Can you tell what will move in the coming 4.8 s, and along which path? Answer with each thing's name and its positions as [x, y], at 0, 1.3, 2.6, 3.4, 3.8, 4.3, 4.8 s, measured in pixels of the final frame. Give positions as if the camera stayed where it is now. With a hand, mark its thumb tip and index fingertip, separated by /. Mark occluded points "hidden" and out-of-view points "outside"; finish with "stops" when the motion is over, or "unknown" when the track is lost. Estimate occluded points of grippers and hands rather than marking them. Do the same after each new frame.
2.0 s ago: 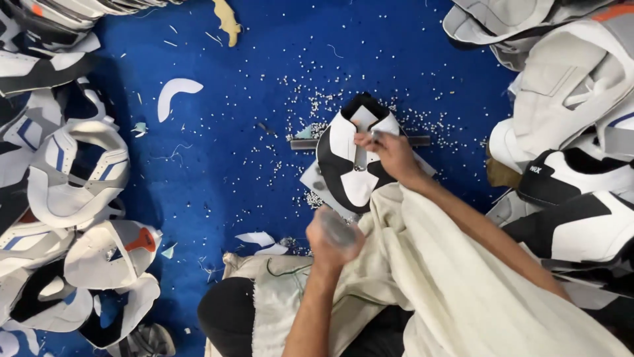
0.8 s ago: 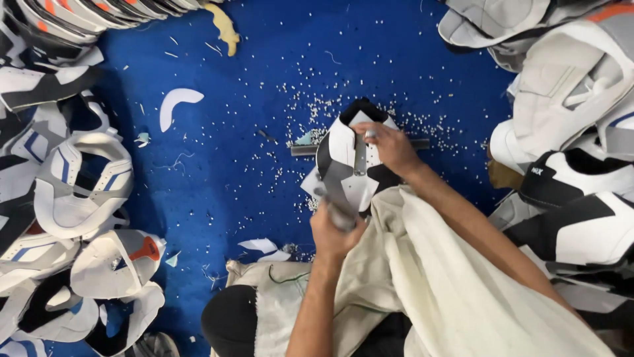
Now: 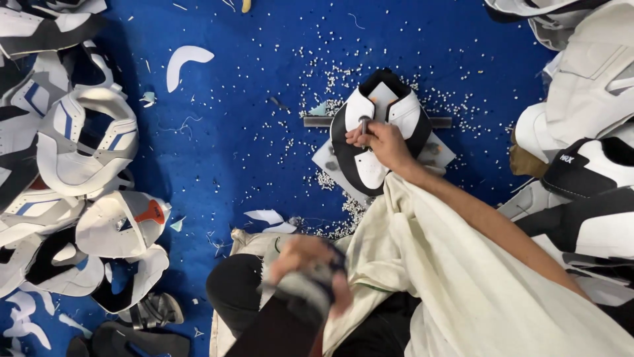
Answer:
thin metal hole punch: [364, 127] [364, 123] [377, 87] [449, 81] [530, 27] [393, 194] [396, 119]
flat metal bar with wrapped handle: [287, 317] [313, 263] [329, 169] [331, 228] [333, 234] [338, 249] [338, 249]
black and white shoe upper: [378, 134] [378, 134] [378, 134] [378, 134] [400, 102] [374, 140] [320, 171]
white shoe upper with orange heel: [592, 74] [592, 74] [592, 74] [592, 74] [592, 74] [592, 74] [495, 96]
left hand: [347, 267]/[312, 252] [352, 220]/[327, 208] [348, 211]/[326, 199] [333, 251]/[305, 228] [359, 97]/[341, 90] [389, 205]/[356, 177] [308, 191]/[307, 175]
right hand: [361, 138]/[355, 137] [362, 128]/[355, 125] [369, 94]/[366, 98] [444, 92]/[434, 88] [524, 23]/outside [376, 186]/[386, 179] [441, 108]/[459, 92]

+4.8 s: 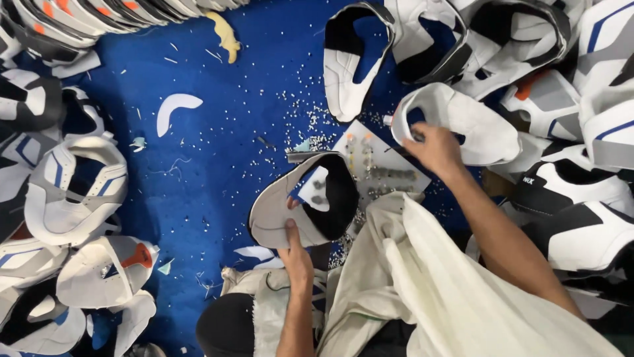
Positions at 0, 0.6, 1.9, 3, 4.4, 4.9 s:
thin metal hole punch: [369, 149] [369, 101] [396, 84] [362, 153] [362, 155] hidden
flat metal bar with wrapped handle: [319, 283] [319, 283] [319, 283] hidden [313, 226] [346, 208]
black and white shoe upper: [302, 201] [327, 208] hidden hidden hidden hidden
black and white shoe upper: [357, 60] [355, 57] [359, 85] [359, 162] stops
left hand: [293, 221]/[291, 206] [309, 223]/[309, 218] [333, 123]/[342, 98] [347, 246]/[338, 222] [343, 263]/[321, 250] [352, 252]/[332, 239]
right hand: [411, 137]/[425, 122] [363, 108]/[361, 82] [386, 97]/[375, 73] [358, 162]/[351, 158] [360, 154]/[358, 159] [362, 176]/[354, 174]

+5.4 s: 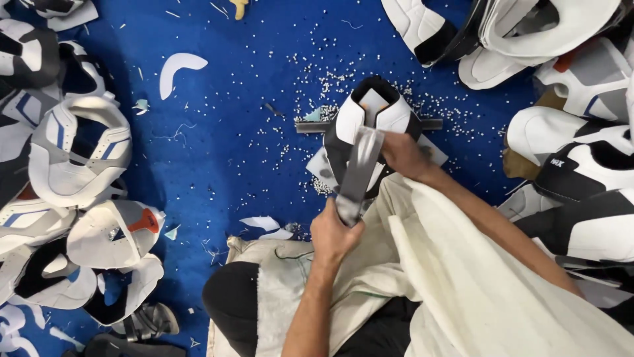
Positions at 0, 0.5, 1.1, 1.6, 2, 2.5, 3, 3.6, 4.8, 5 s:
thin metal hole punch: hidden hidden [388, 118] [366, 125] [349, 130] [351, 132] [354, 134] hidden [366, 87] [361, 89]
flat metal bar with wrapped handle: [358, 178] [361, 178] [352, 172] [361, 155] [300, 207] [335, 190] [307, 259] [335, 176] [323, 170] [260, 265]
left hand: [360, 219]/[338, 204] [362, 217]/[342, 202] [362, 211]/[343, 204] [355, 200]/[339, 197] [337, 240]/[314, 227] [342, 223]/[319, 212] [345, 228]/[320, 219] [343, 215]/[322, 208] [343, 209]/[321, 196] [338, 225]/[300, 207]
right hand: [377, 137]/[370, 135] [379, 129]/[372, 128] [381, 115]/[376, 116] [381, 112]/[376, 105] [348, 128]/[346, 131] [350, 152]/[341, 145] [350, 140]/[345, 136] [352, 135]/[347, 130] [357, 96]/[352, 97] [353, 90]/[351, 95]

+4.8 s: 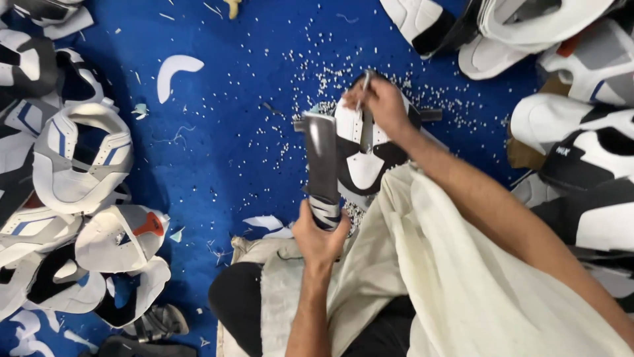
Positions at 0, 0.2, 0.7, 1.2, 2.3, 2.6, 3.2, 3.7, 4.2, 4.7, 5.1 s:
thin metal hole punch: [365, 87] [359, 90] [418, 87] [442, 92] [414, 67] [398, 91] [374, 127] [370, 142] [380, 137] [372, 136] [377, 120]
flat metal bar with wrapped handle: [323, 174] [262, 273] [308, 231] hidden [318, 231] [319, 229] [322, 223] [313, 231] [341, 197] [314, 287] [297, 210]
black and white shoe upper: [369, 136] [369, 136] [369, 136] [374, 92] hidden hidden hidden hidden hidden hidden hidden
white and grey shoe upper with blue stripes: hidden hidden hidden hidden [363, 65] [369, 137] stops
left hand: [344, 212]/[321, 199] [339, 230]/[299, 213] [322, 265]/[296, 254] [339, 110]/[316, 110] [346, 96]/[350, 70] [348, 186]/[364, 168] [339, 252]/[315, 219] [339, 280]/[304, 240] [359, 238]/[338, 228] [359, 236]/[336, 233] [356, 229]/[325, 218]
right hand: [355, 97]/[351, 98] [352, 91]/[349, 96] [416, 82]/[412, 81] [433, 96]/[430, 87] [397, 72]/[388, 49] [396, 182]/[384, 157] [371, 134]/[370, 136] [368, 148]/[361, 142] [373, 141]/[368, 140] [370, 140]/[362, 136] [373, 122]/[370, 125]

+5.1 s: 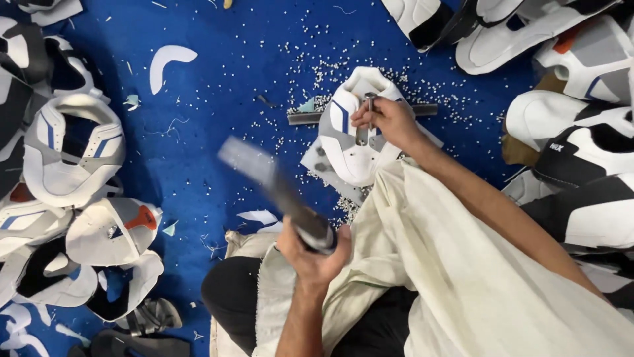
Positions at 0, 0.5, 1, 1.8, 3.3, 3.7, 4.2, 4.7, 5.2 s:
thin metal hole punch: [371, 109] [370, 96] [374, 88] [378, 84] [349, 114] [353, 102] [354, 96] [355, 88] [354, 78]
flat metal bar with wrapped handle: [285, 198] [308, 177] [306, 172] [273, 285] [242, 307] [299, 189] [308, 180] [300, 173] [310, 167]
left hand: [346, 219]/[316, 207] [349, 208]/[326, 196] [346, 212]/[322, 202] [354, 212]/[326, 204] [325, 243]/[295, 231] [339, 223]/[313, 214] [344, 214]/[321, 207] [336, 210]/[313, 204] [340, 208]/[315, 200]
right hand: [367, 111]/[363, 114] [367, 102]/[361, 103] [369, 94]/[363, 97] [373, 90]/[370, 94] [345, 124]/[340, 126] [346, 107]/[342, 110] [349, 103]/[345, 107] [352, 87]/[348, 91] [349, 80]/[346, 84]

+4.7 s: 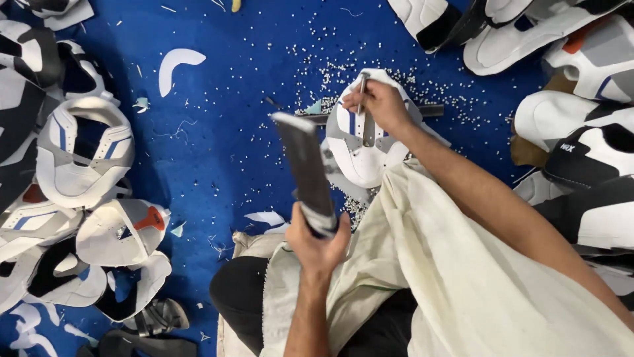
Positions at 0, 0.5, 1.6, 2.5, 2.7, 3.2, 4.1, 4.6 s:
thin metal hole punch: [362, 92] [360, 83] outside [415, 61] hidden hidden [444, 130] [426, 127]
flat metal bar with wrapped handle: [309, 177] [319, 170] hidden [319, 220] stops
white and grey shoe upper with blue stripes: [369, 129] [369, 129] [388, 104] hidden hidden hidden hidden hidden
black and white shoe upper: hidden hidden hidden [352, 56] [361, 85] [367, 131] [379, 132] [374, 137]
left hand: [344, 213]/[322, 207] [349, 211]/[324, 204] [368, 104]/[343, 98] [333, 91]/[351, 48] [348, 120]/[363, 99] [351, 181]/[372, 164] [350, 160]/[326, 126] [349, 165]/[366, 148]
right hand: [359, 92]/[354, 95] [356, 85]/[353, 88] outside [393, 78]/[380, 40] [399, 105]/[383, 83] [411, 166]/[388, 152] [434, 133]/[434, 108] [407, 145]/[395, 118]

